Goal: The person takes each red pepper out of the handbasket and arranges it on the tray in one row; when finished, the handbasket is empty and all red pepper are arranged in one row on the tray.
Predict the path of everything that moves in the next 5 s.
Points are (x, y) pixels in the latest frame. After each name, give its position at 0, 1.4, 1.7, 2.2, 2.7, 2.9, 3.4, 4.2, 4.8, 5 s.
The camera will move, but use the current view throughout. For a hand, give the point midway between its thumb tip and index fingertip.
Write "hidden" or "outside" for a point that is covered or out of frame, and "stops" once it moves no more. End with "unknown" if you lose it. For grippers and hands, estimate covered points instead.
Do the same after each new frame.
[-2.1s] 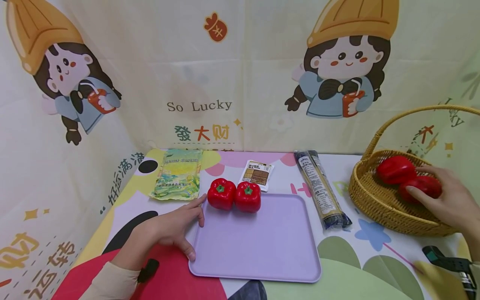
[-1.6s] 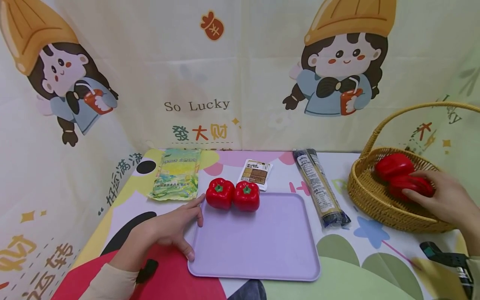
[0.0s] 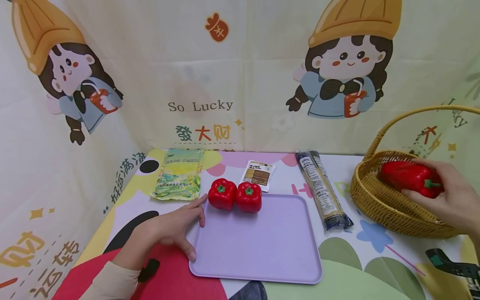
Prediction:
red bell pepper: (416, 180) (367, 183) (360, 184) (343, 189) (327, 190) (321, 192) (308, 195) (290, 199) (283, 199) (281, 199)
right hand: (416, 177) (365, 185) (357, 186) (341, 189) (323, 192) (317, 193) (302, 198) (285, 201) (276, 203) (275, 202)

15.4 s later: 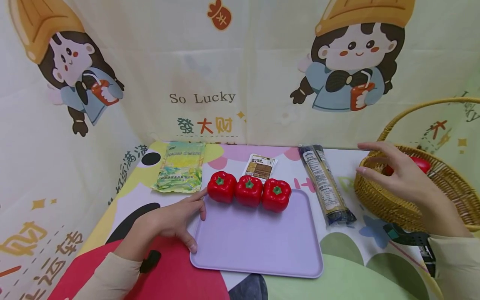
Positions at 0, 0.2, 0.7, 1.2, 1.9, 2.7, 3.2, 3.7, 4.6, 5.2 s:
red bell pepper: (411, 167) (411, 167) (411, 167) (401, 167) (406, 169) (406, 169) (405, 169) (400, 172) (402, 160) (394, 157)
right hand: (361, 160) (368, 159) (383, 155) (387, 153) (401, 153) (412, 169) (410, 174) (403, 174) (399, 155) (394, 149)

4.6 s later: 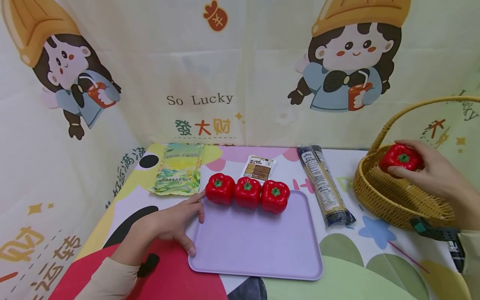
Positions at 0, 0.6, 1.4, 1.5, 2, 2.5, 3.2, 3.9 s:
red bell pepper: (401, 160) (391, 158) (359, 164) (356, 165) (339, 172) (319, 186) (307, 198) (304, 201)
right hand: (398, 155) (393, 149) (360, 159) (355, 160) (337, 169) (315, 186) (304, 198) (300, 203)

